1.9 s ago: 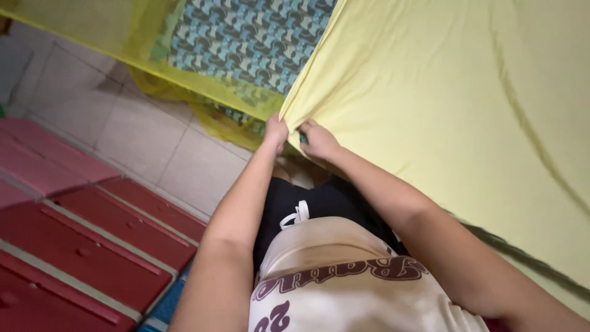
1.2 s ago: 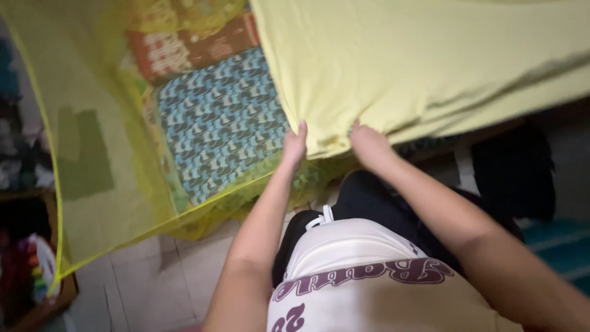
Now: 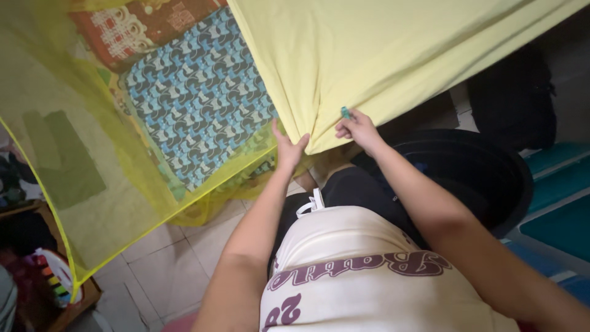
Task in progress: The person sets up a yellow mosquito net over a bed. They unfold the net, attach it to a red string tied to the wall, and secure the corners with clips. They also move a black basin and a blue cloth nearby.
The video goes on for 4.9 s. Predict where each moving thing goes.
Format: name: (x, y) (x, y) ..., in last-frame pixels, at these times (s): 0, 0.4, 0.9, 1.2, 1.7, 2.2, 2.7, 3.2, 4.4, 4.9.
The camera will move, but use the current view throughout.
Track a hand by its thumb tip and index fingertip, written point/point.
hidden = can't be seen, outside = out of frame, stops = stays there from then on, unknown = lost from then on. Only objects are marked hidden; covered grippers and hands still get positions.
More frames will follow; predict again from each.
pale yellow sheet: (378, 51) (354, 51) (334, 52) (326, 54) (311, 54) (320, 53) outside stops
teal clothes clip: (346, 113) (328, 134) (310, 134) (307, 135) (306, 136) (294, 119) (297, 124) (297, 124) hidden hidden
left hand: (309, 135)/(288, 120) (301, 143)/(292, 132) (290, 145)/(291, 143) (289, 144)/(290, 142) (293, 148)/(292, 140) (285, 146)/(280, 135) (252, 134)/(242, 127) (229, 117)/(220, 112) (166, 271)/(161, 266) (86, 296)/(81, 294)
right hand: (343, 117)/(341, 115) (326, 131)/(322, 134) (312, 136)/(312, 143) (311, 136)/(312, 144) (308, 122)/(309, 137) (304, 120)/(300, 127) (305, 91)/(303, 91) (279, 52)/(276, 53) (138, 225)/(137, 224) (48, 256)/(51, 256)

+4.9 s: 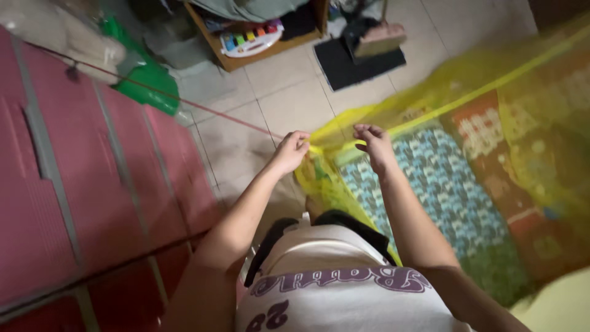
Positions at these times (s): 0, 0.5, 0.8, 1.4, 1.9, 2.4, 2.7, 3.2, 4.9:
navy blue cloth: hidden outside outside outside outside (335, 33) (322, 53) (318, 82) (286, 27)
left hand: (306, 145)/(306, 137) (263, 49)/(263, 42) outside outside outside outside (288, 21)/outside (286, 32)/(292, 25) outside
right hand: (361, 128)/(357, 126) (281, 16)/(283, 15) outside outside outside (354, 17)/(370, 2) (348, 22)/(365, 10) (343, 25)/(339, 26) outside

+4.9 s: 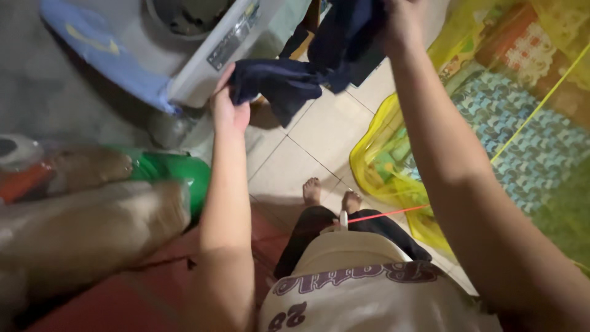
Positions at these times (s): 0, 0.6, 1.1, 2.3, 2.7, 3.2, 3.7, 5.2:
navy blue cloth: (309, 65) (332, 143) (329, 146) (313, 129) stops
metal basin with camouflage cloth: (189, 14) (189, 14) (189, 14) (189, 14) (189, 14) (189, 14) outside (320, 120)
left hand: (236, 87)/(235, 68) (289, 182)/(290, 170) (282, 173)/(282, 171) (330, 172)/(327, 168) (326, 149)/(324, 144) (203, 46)/(199, 46) (208, 40)/(203, 39) (295, 161)/(286, 153)
right hand: outside (391, 139)/(396, 136) (383, 124)/(382, 125) (387, 137)/(384, 136) (354, 111)/(351, 111) (252, 51)/(259, 35) (230, 45)/(230, 26) (341, 141)/(345, 135)

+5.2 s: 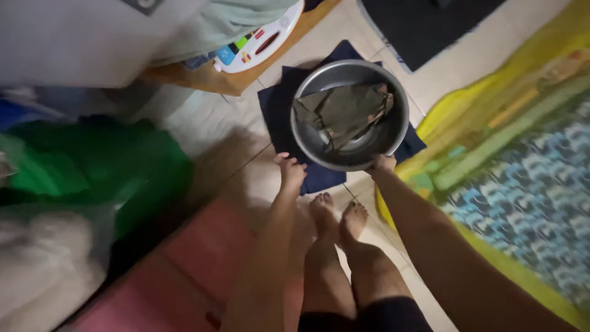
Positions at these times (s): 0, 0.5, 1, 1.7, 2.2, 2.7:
metal basin with camouflage cloth: (349, 115) (337, 109) (348, 115) stops
left hand: (298, 167)/(289, 153) (296, 168)/(284, 156) (334, 188)/(337, 178) outside outside outside
right hand: (372, 152)/(380, 143) (364, 144)/(358, 140) (438, 179)/(434, 171) outside outside outside

